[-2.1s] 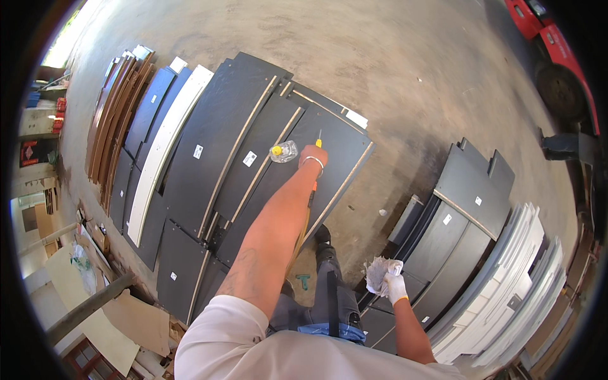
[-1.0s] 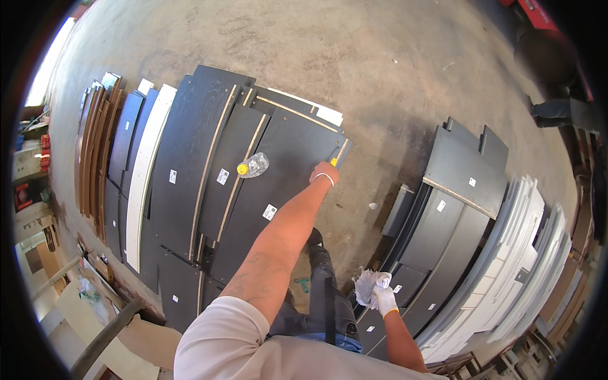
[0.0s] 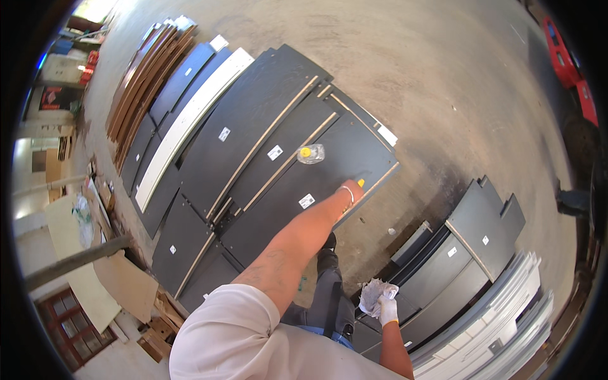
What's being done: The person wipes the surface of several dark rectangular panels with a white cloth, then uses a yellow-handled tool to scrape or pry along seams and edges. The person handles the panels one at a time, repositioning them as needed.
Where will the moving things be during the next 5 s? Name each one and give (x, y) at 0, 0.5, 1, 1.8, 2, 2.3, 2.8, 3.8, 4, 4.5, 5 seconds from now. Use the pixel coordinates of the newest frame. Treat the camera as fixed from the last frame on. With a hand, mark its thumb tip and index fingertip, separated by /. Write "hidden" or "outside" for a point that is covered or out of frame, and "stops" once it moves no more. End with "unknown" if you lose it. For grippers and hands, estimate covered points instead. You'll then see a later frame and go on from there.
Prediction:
yellow air blow gun with hose: (360, 183) (278, 242) (210, 297) (218, 327) (213, 330) (204, 321) (194, 301) (209, 322) (210, 320) (207, 318) (212, 322)
stained white cloth: (376, 296) (369, 275) (348, 272) (265, 293) (282, 302) (299, 312) (259, 312) (267, 304) (252, 312) (262, 310) (261, 307)
left hand: (357, 193)/(353, 195) (280, 249)/(276, 251) (213, 299)/(215, 300) (222, 332)/(224, 331) (215, 332)/(218, 332) (205, 322)/(207, 322) (196, 303)/(198, 303) (212, 325)/(214, 325) (212, 324)/(214, 323) (209, 322)/(211, 321) (214, 326)/(216, 326)
right hand: (380, 298)/(378, 295) (374, 275)/(375, 275) (351, 271)/(351, 267) (266, 298)/(261, 286) (282, 307)/(277, 294) (294, 314)/(300, 307) (255, 317)/(260, 307) (265, 309)/(268, 300) (247, 316)/(254, 308) (259, 315)/(265, 308) (259, 313)/(265, 306)

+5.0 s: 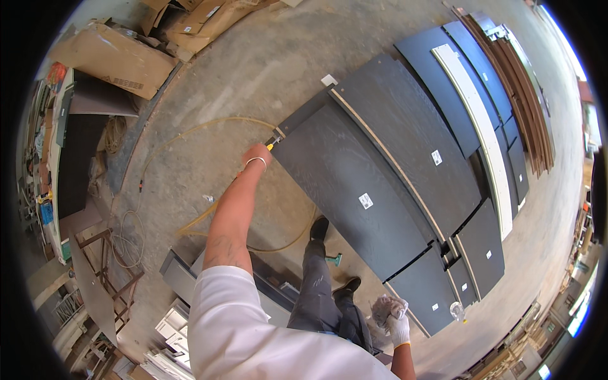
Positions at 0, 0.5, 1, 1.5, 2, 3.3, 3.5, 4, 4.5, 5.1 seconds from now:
yellow air blow gun with hose: (270, 147) (320, 111) (363, 161) (316, 219) (282, 235) (258, 171) (259, 169) (343, 229) (266, 201) (278, 198)
stained white cloth: (388, 310) (388, 310) (376, 309) (380, 315) (362, 332) (343, 331) (340, 333) (323, 327) (317, 328) (321, 323)
left hand: (266, 153)/(262, 152) (316, 117)/(312, 115) (362, 169)/(356, 164) (317, 232)/(314, 226) (287, 256)/(280, 248) (258, 177)/(250, 176) (264, 177)/(256, 174) (345, 233)/(339, 227) (271, 211)/(270, 202) (282, 214)/(278, 206)
right hand: (389, 317)/(390, 314) (390, 319)/(390, 309) (378, 317)/(379, 314) (381, 321)/(381, 318) (364, 333)/(364, 332) (344, 338)/(344, 333) (342, 340)/(341, 335) (326, 336)/(326, 333) (319, 337)/(319, 334) (323, 330)/(320, 328)

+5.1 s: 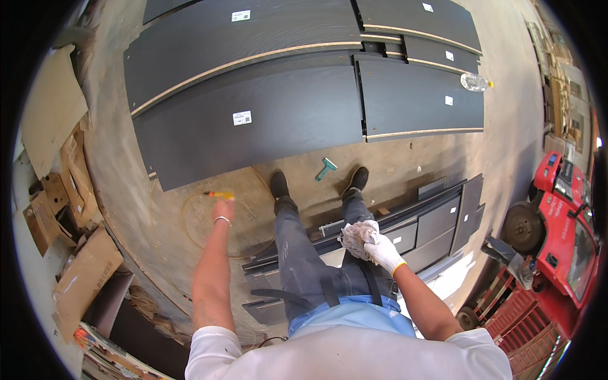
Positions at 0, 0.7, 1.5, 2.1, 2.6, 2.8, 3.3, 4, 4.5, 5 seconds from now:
yellow air blow gun with hose: (223, 196) (233, 183) stops
stained white cloth: (359, 238) (414, 195) (426, 152) (426, 139) (421, 145) (400, 165) (398, 185) (402, 175) (401, 146) (403, 140)
dark rectangular panel with label: (246, 123) (246, 123) (246, 123) (243, 116) (262, 119) (298, 116) (307, 127) (333, 118) (359, 113) (367, 116)
left hand: (234, 202)/(228, 201) (339, 133)/(334, 111) (346, 79)/(331, 58) (301, 146)/(287, 160) (316, 148)/(319, 149) (353, 145)/(352, 148) (290, 166)/(294, 170) (307, 159)/(307, 164) (331, 159)/(331, 163) (289, 164)/(291, 166)
right hand: (367, 243)/(366, 243) (419, 203)/(415, 192) (432, 158)/(428, 152) (429, 139)/(424, 133) (425, 147)/(419, 139) (408, 168)/(399, 160) (407, 188)/(397, 176) (413, 179)/(401, 166) (410, 149)/(404, 140) (412, 142)/(410, 140)

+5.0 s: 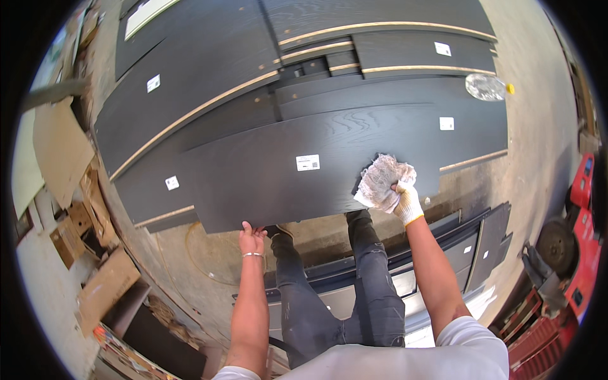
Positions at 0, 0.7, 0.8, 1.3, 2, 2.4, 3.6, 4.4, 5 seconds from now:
stained white cloth: (384, 182) (410, 166) (410, 167) (434, 170) (470, 161) (484, 143) (487, 188) (480, 187) (449, 167)
clear bottle with yellow cap: (487, 87) (487, 87) (487, 87) (487, 87) (482, 99) (491, 95) (495, 99) stops
dark rectangular panel with label: (312, 167) (340, 152) (335, 151) (360, 136) (349, 138) stops
left hand: (243, 219)/(250, 219) (275, 207)/(278, 214) (271, 207)/(275, 215) (371, 124)/(376, 102) (465, 93)/(479, 84) (476, 97)/(488, 97) (413, 94)/(413, 70) (317, 135)/(307, 107) (317, 134)/(307, 106)
right hand: (396, 185)/(394, 181) (421, 172)/(419, 167) (421, 173)/(418, 166) (440, 186)/(440, 173) (482, 173)/(473, 160) (496, 155)/(483, 139) (481, 188)/(488, 182) (465, 188)/(473, 178) (438, 163)/(445, 157)

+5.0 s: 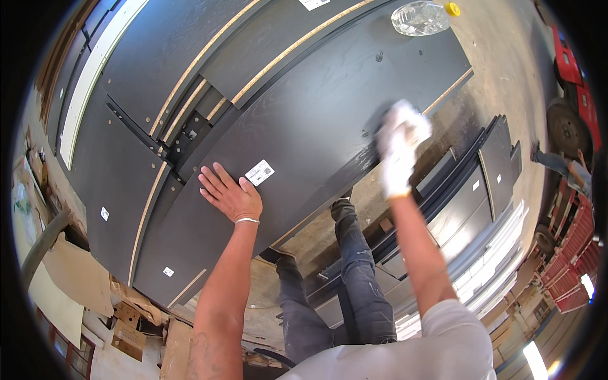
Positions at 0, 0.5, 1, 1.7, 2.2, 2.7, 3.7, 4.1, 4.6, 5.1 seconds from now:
stained white cloth: (403, 131) (385, 131) (387, 59) (204, 168) (200, 253) (203, 264) (281, 244) (266, 254) (254, 271) (245, 268)
dark rectangular panel with label: (280, 165) (280, 165) (280, 165) (280, 165) (280, 165) (280, 165) (280, 165) (267, 166) (265, 165) (270, 156)
left hand: (242, 180)/(214, 164) (244, 182)/(215, 165) (250, 182)/(220, 166) (283, 202)/(264, 184) (282, 198)/(259, 181) (282, 197)/(257, 182) (199, 249)/(195, 245) (205, 229)/(198, 228) (202, 231)/(198, 232) (196, 236)/(196, 240)
right hand: (385, 135)/(394, 119) (374, 130)/(370, 121) (370, 53)/(371, 40) (210, 179)/(192, 176) (217, 259)/(210, 261) (203, 257)/(196, 265) (288, 251)/(273, 243) (275, 266)/(263, 261) (270, 283)/(261, 276) (251, 273)/(245, 267)

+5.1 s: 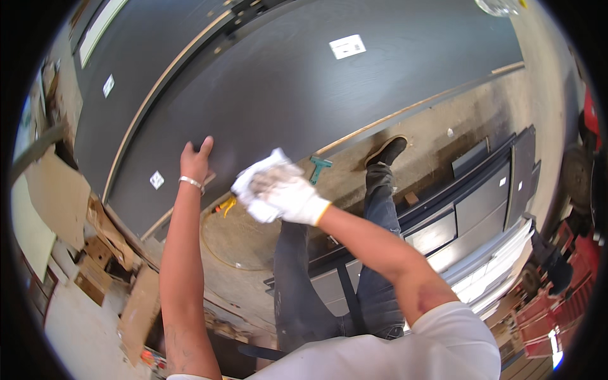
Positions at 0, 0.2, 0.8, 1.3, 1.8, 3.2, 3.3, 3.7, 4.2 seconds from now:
stained white cloth: (266, 185) (428, 107) (445, 82) (460, 73) (429, 88) (444, 64) (449, 56) outside (464, 111)
dark rectangular panel with label: (333, 66) (326, 68) (352, 64) stops
left hand: (211, 135)/(207, 145) (207, 139)/(201, 153) (340, 56)/(332, 3) (344, 58)/(335, 4) (349, 58)/(340, 5) (338, 59)/(315, 0) (339, 59)/(314, 1) (350, 58)/(329, 4) (391, 130)/(366, 83)
right hand: (272, 194)/(266, 184) (417, 113)/(417, 103) (418, 95)/(419, 83) (439, 83)/(439, 78) (413, 93)/(416, 81) (449, 71)/(442, 61) (451, 67)/(446, 62) outside (466, 121)/(458, 112)

